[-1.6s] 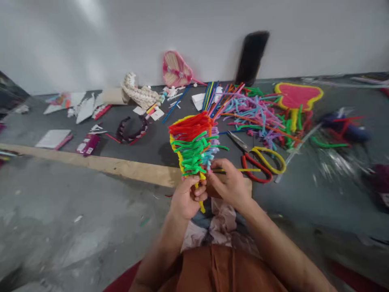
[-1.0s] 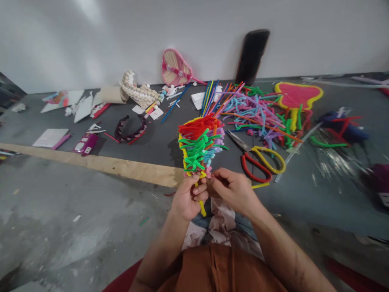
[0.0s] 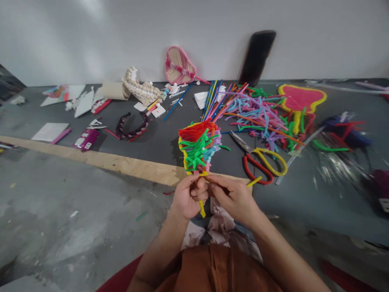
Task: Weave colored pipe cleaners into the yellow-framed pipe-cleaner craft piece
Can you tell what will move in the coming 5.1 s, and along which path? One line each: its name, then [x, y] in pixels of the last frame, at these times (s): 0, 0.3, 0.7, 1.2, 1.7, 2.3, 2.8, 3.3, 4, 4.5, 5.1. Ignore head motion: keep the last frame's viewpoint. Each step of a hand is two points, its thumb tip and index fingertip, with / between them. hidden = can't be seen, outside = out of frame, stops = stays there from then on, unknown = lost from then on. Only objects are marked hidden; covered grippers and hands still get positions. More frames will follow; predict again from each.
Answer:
yellow-framed multicolored pipe-cleaner craft piece: [199, 149] [197, 149] [201, 152] [207, 147] [209, 146] [217, 146] [206, 143] [206, 142] [210, 147] [209, 148] [206, 146]
yellow pipe cleaner: [250, 184] [252, 181] [252, 184] [258, 192] [258, 196] [213, 183] [209, 173] [208, 176] [206, 176] [206, 179] [208, 179]
left hand: [200, 174]/[197, 184] [202, 176]/[197, 188] [207, 184]/[199, 196] [210, 182]/[204, 179] [210, 182]/[202, 178] [209, 185]/[202, 180] [205, 170]/[199, 173] [205, 174]/[199, 173] [202, 175]/[200, 173] [204, 177]/[200, 174] [208, 177]/[201, 174]
right hand: [213, 183]/[202, 177] [215, 184]/[203, 176] [213, 179]/[207, 184] [214, 177]/[209, 178] [211, 178]/[212, 189] [218, 173]/[215, 178] [214, 176]/[211, 175] [212, 175]/[210, 170] [216, 172]/[210, 172] [215, 174]/[211, 177] [218, 176]/[211, 174]

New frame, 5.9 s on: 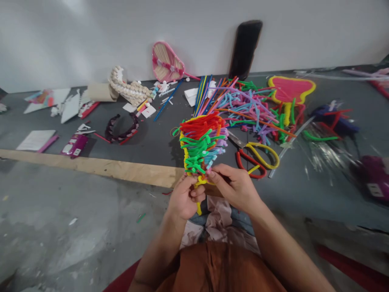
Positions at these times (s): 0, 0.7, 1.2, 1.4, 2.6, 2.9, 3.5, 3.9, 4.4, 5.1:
yellow-framed multicolored pipe-cleaner craft piece: [201, 147] [194, 145] [190, 143] [189, 142] [191, 145] [195, 146] [210, 149] [198, 147] [201, 147] [201, 149]
yellow pipe cleaner: [204, 182] [204, 178] [203, 178] [203, 179] [205, 175] [205, 176] [209, 186] [209, 175] [209, 176] [207, 173]
right hand: [209, 174]/[208, 180] [211, 181]/[204, 183] [208, 178]/[206, 176] [212, 176]/[207, 177] [217, 182]/[208, 176] [215, 182]/[208, 179] [220, 172]/[217, 177] [218, 177]/[214, 175] [215, 179]/[210, 179] [220, 178]/[215, 179]

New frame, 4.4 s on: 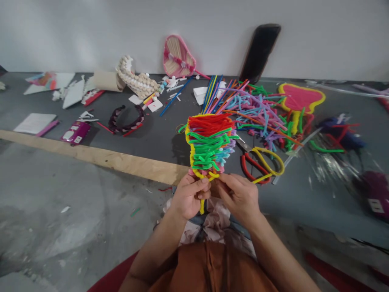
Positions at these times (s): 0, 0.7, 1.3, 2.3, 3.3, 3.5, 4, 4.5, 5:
yellow pipe cleaner: [214, 177] [212, 173] [214, 173] [213, 173] [208, 177] [210, 177] [207, 172] [207, 172] [210, 170]
left hand: [211, 179]/[204, 176] [208, 176]/[200, 174] [211, 175]/[205, 172] [213, 175]/[204, 173] [205, 179]/[198, 176] [203, 176]/[194, 175] [206, 173]/[203, 172] [204, 170]/[202, 170] [209, 174]/[205, 172]
right hand: [219, 180]/[214, 180] [224, 180]/[219, 180] [220, 176]/[214, 173] [218, 174]/[217, 175] [216, 181]/[211, 179] [222, 183]/[215, 182] [215, 179]/[209, 174] [216, 181]/[209, 176] [216, 178]/[209, 173]

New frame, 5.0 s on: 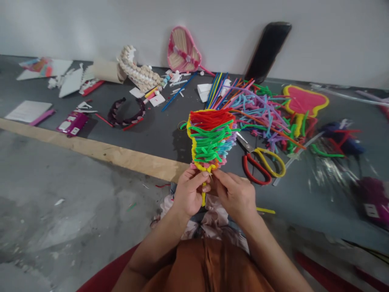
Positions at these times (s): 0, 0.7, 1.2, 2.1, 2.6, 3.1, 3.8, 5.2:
yellow-framed multicolored pipe-cleaner craft piece: [210, 141] [203, 134] [210, 131] [207, 127] [206, 132] [206, 127] [202, 131] [205, 139]
yellow pipe cleaner: [211, 169] [210, 170] [211, 173] [206, 172] [207, 169] [210, 170] [228, 192] [198, 168]
left hand: [211, 172]/[207, 170] [210, 170]/[204, 169] [207, 170]/[202, 165] [207, 173]/[200, 165] [209, 170]/[200, 163] [206, 169]/[199, 165] [206, 167]/[198, 167] [208, 174]/[200, 169]
right hand: [218, 177]/[211, 171] [216, 183]/[209, 176] [213, 180]/[206, 180] [212, 173]/[205, 176] [213, 172]/[208, 169] [213, 175]/[209, 167] [243, 200]/[235, 199] [210, 174]/[208, 177]

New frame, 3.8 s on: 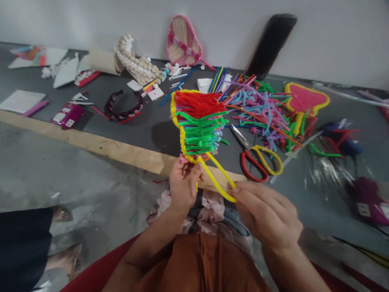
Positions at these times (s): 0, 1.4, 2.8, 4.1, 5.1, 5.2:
yellow-framed multicolored pipe-cleaner craft piece: [199, 127] [203, 135] [200, 130] [203, 142] [187, 122] [185, 123]
yellow pipe cleaner: [224, 188] [195, 164] [206, 166] [209, 179] [206, 185] [208, 189]
right hand: [238, 197]/[230, 196] [207, 171]/[205, 173] [209, 172]/[205, 166] [213, 189]/[208, 182] [203, 188]/[209, 200] [203, 180]/[209, 193]

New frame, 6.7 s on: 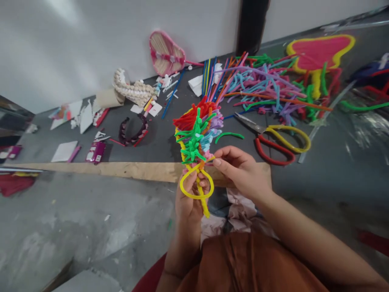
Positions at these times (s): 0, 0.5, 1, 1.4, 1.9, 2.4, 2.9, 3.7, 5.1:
yellow-framed multicolored pipe-cleaner craft piece: [198, 138] [196, 135] [200, 136] [208, 137] [210, 138] [203, 138] [208, 140] [203, 139] [199, 136]
yellow pipe cleaner: [197, 191] [229, 152] [235, 148] [220, 170] [219, 169] [218, 170] [227, 164] [248, 193] [244, 214]
left hand: [197, 169]/[197, 170] [197, 166]/[193, 168] [205, 166]/[200, 166] [214, 168]/[209, 165] [214, 168]/[208, 167] [214, 167]/[209, 162] [213, 165]/[209, 164] [220, 166]/[212, 159] [213, 165]/[207, 161]
right hand: [214, 159]/[215, 159] [259, 145]/[263, 151] [267, 157]/[277, 151] [228, 159]/[227, 157] [229, 158]/[226, 158] [231, 167]/[224, 165] [241, 165]/[230, 167] [225, 166]/[230, 170] [229, 166]/[224, 166]

